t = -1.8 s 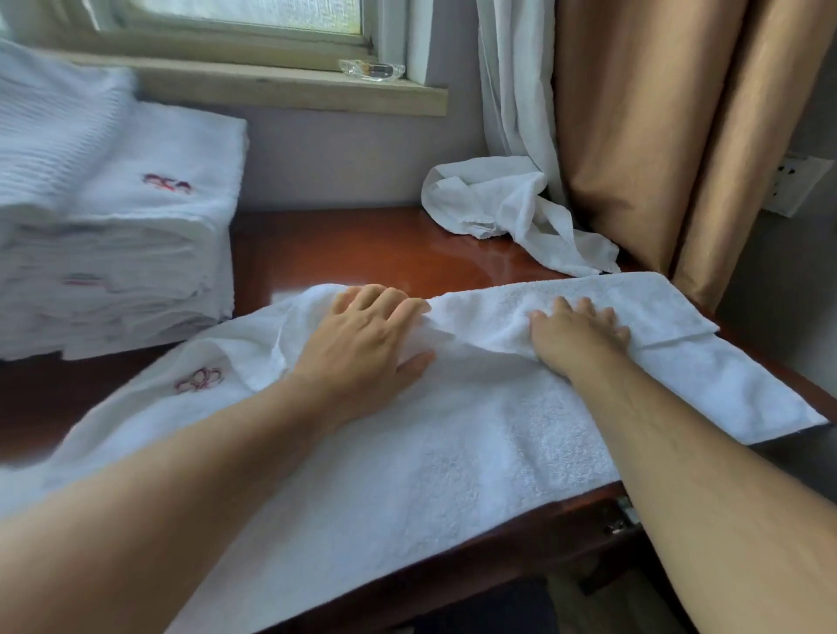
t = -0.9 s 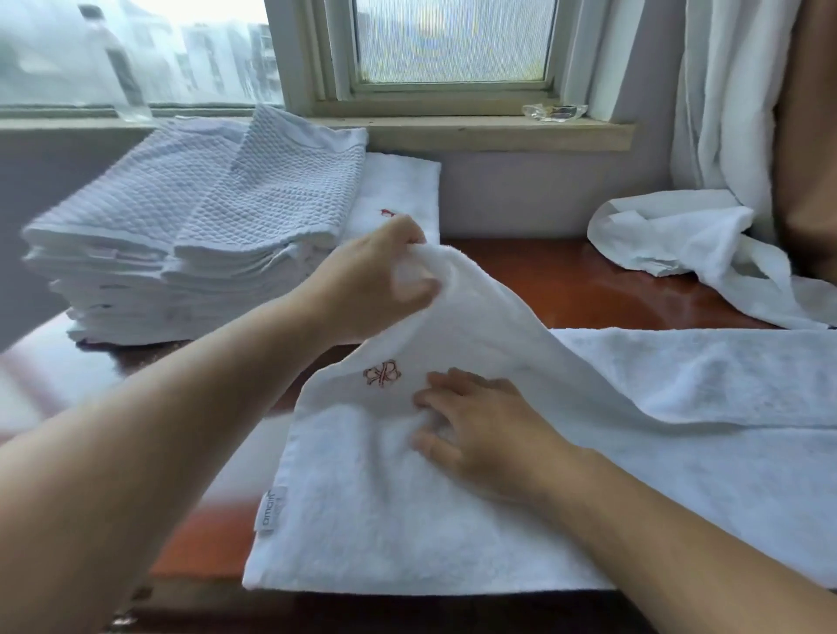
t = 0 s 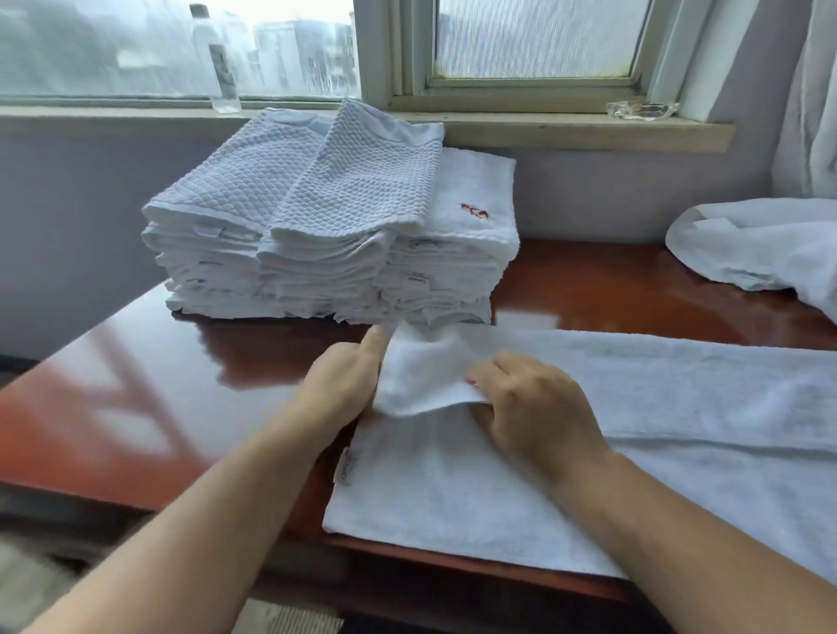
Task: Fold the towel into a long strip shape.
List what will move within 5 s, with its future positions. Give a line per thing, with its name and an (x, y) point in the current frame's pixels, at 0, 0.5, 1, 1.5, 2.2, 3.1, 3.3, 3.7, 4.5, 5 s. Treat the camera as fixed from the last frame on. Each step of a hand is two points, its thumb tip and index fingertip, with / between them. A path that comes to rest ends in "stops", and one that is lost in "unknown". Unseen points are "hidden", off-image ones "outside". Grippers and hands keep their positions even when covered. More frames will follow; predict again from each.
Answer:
white towel with red flower emblem: (634, 438) (623, 431) (604, 418) (600, 428) (676, 481) (704, 379) (657, 396) (617, 393) (599, 390) (617, 397)
left hand: (380, 322)/(382, 368) (371, 292)/(375, 314) (397, 321)/(389, 301) (386, 356)/(385, 325) (391, 551)/(432, 485) (403, 344)/(397, 325) (489, 355)/(489, 324) (773, 439)/(753, 393) (767, 356)/(727, 357) (621, 361)/(597, 349)
right hand: (474, 388)/(487, 393) (467, 397)/(474, 402) (440, 396)/(445, 392) (436, 423)/(432, 393) (505, 605)/(484, 514) (555, 367)/(577, 369) (584, 382)/(594, 366) outside outside (704, 368)/(699, 349)

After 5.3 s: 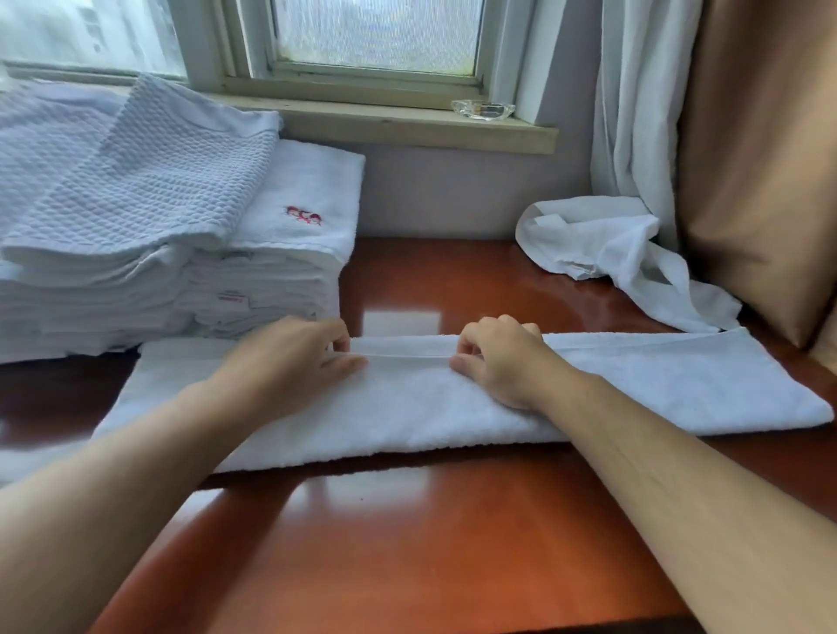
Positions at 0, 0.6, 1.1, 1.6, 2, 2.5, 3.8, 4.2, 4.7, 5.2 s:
white towel with red flower emblem: (451, 396) (437, 391) (420, 405) (525, 422) (560, 402) (530, 388) (652, 383) (651, 385) (619, 384) (524, 402)
left hand: (364, 357)/(335, 355) (183, 383)/(186, 367) (157, 403)/(152, 405) (324, 280)/(332, 304) (541, 305)/(539, 326) (443, 308)/(456, 310) (604, 400)/(615, 372) (609, 408)/(615, 367) (524, 363)/(466, 312) (479, 368)/(466, 328)
right hand: (448, 351)/(461, 357) (310, 400)/(303, 401) (299, 412)/(290, 414) (401, 301)/(365, 365) (592, 307)/(509, 359) (566, 340)/(548, 340) (766, 338)/(765, 349) (751, 314)/(739, 323) (645, 351)/(659, 333) (541, 353)/(554, 310)

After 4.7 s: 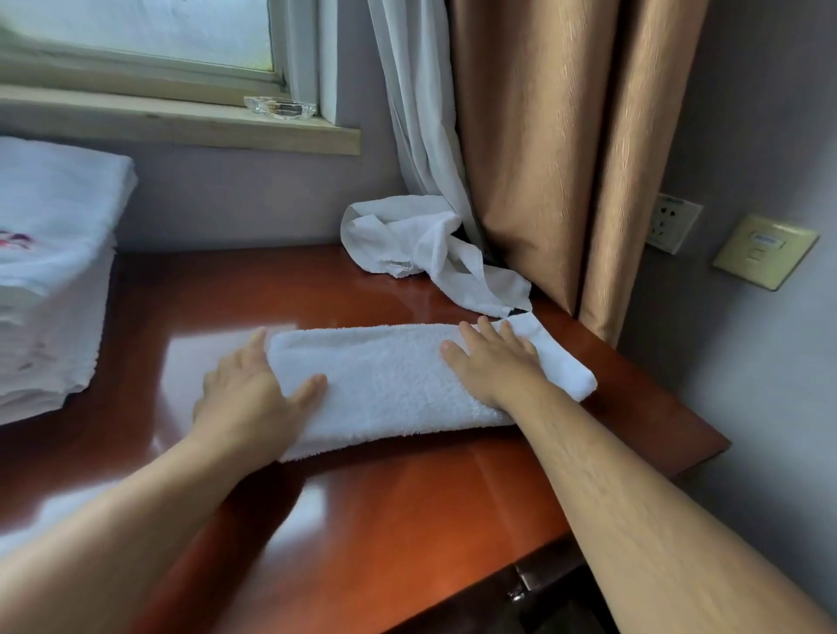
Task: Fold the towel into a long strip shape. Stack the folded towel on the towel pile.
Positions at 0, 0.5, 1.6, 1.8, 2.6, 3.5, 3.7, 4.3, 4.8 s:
white towel with red flower emblem: (412, 379) (322, 399) (86, 157) (72, 112) (103, 248) (42, 226) (22, 213) (1, 188) (1, 188)
left hand: (323, 374)/(261, 329) (205, 404)/(212, 355) outside outside outside outside outside outside (302, 327)/(311, 335)
right hand: (446, 341)/(464, 320) (307, 368)/(348, 315) outside outside outside/(9, 83) outside/(1, 197) outside (127, 265)/(123, 281) (410, 306)/(402, 313)

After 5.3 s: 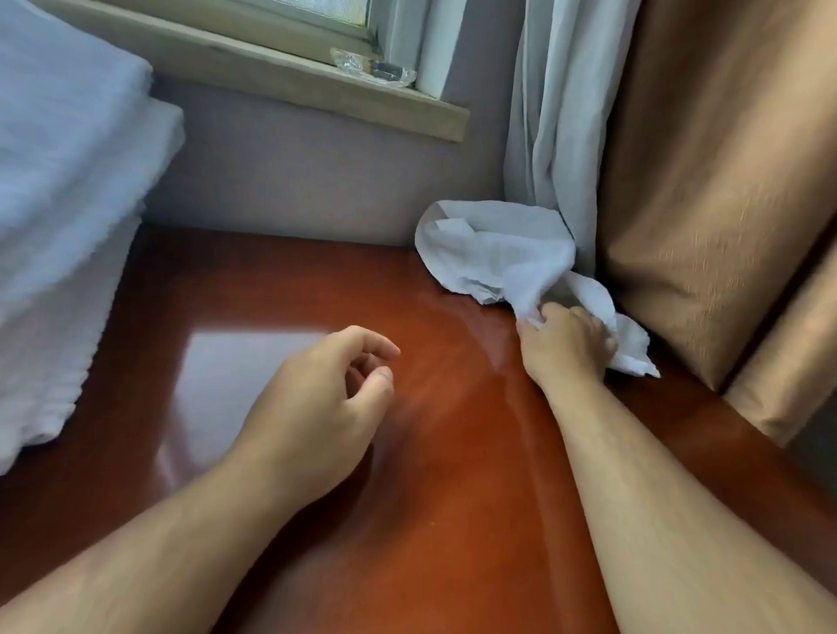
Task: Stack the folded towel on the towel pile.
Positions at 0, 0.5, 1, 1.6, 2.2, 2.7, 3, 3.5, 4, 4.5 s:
white towel with purple flower emblem: (530, 268) (412, 348) (425, 320) (407, 365) (376, 394) (539, 277) (663, 186) (488, 302) (349, 595) (520, 530)
left hand: (383, 367)/(398, 363) (323, 327)/(355, 278) (330, 337)/(349, 282) (365, 326)/(360, 333) (353, 390)/(340, 356) (479, 207)/(394, 118) (480, 309)/(346, 187) (322, 297)/(230, 276) (355, 278)/(372, 333) unknown
right hand: (529, 311)/(544, 320) (467, 347)/(473, 374) (455, 354)/(460, 337) (468, 337)/(481, 361) (413, 411)/(429, 425) (720, 183)/(649, 178) outside outside/(778, 130) (437, 470)/(411, 400) (588, 201)/(625, 283)

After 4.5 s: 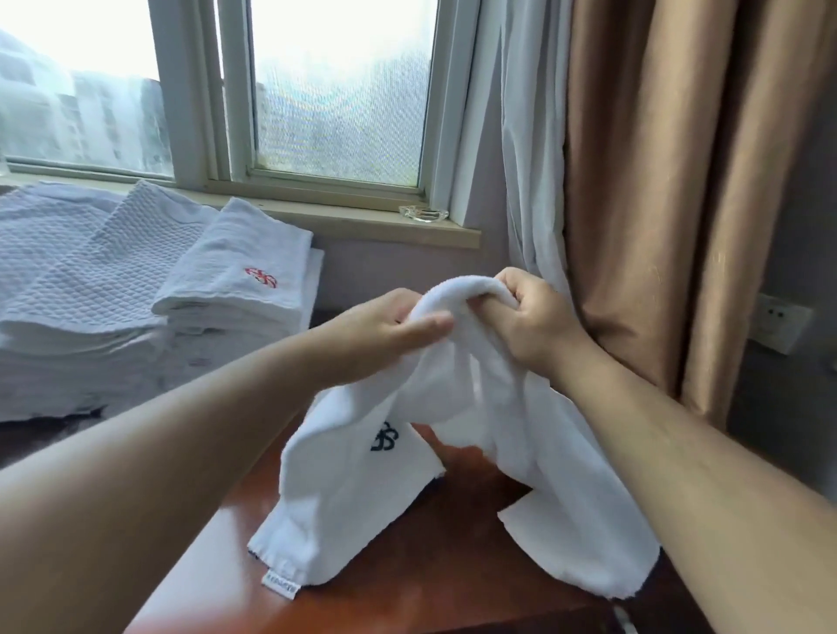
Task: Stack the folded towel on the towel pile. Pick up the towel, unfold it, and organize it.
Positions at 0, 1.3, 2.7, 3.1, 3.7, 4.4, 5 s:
white towel with purple flower emblem: (458, 373) (465, 312) (423, 462) (455, 460) (428, 484) (421, 476) (394, 475)
left hand: (457, 317)/(436, 337) (367, 327)/(392, 286) (260, 450)/(236, 467) (384, 459)/(360, 388) (319, 438)/(340, 414) (513, 436)/(505, 439) (487, 419)/(486, 411)
right hand: (472, 292)/(493, 313) (564, 296)/(559, 289) (341, 435)/(338, 420) (373, 441)/(370, 446) (395, 415)/(389, 414) (638, 434)/(650, 449) (536, 378)/(545, 385)

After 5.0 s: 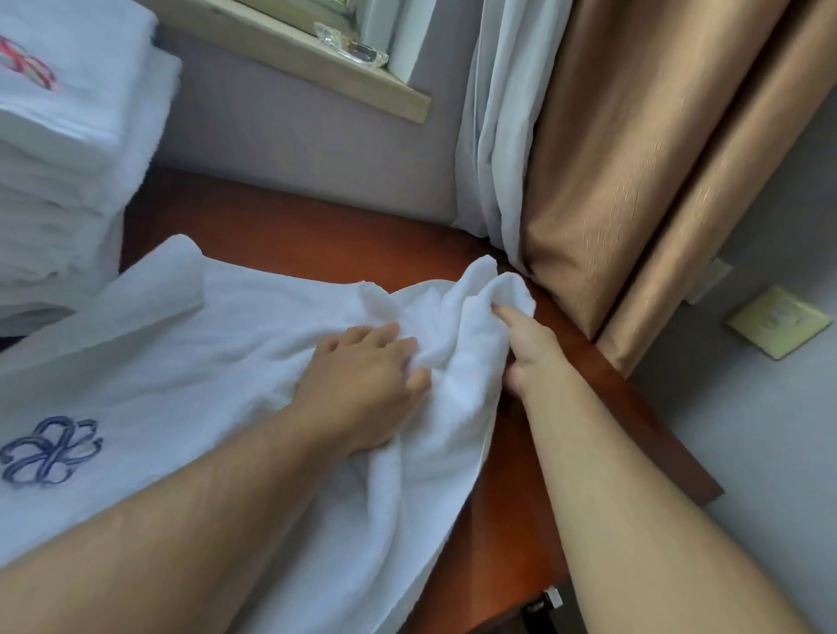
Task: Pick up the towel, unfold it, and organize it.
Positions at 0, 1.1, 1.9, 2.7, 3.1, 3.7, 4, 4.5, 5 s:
white towel with purple flower emblem: (288, 418) (382, 424) (364, 397) (353, 387) (366, 421) (391, 428) (395, 456) (403, 466) (393, 468)
left hand: (424, 360)/(418, 345) (460, 375)/(446, 339) (357, 277)/(360, 256) (327, 283)/(308, 268) (342, 296)/(361, 283) (372, 327)/(378, 331) (392, 416)/(383, 420) (390, 431)/(410, 432) (398, 426)/(412, 427)
right hand: (480, 309)/(485, 316) (576, 369)/(585, 368) (449, 265)/(455, 287) unknown

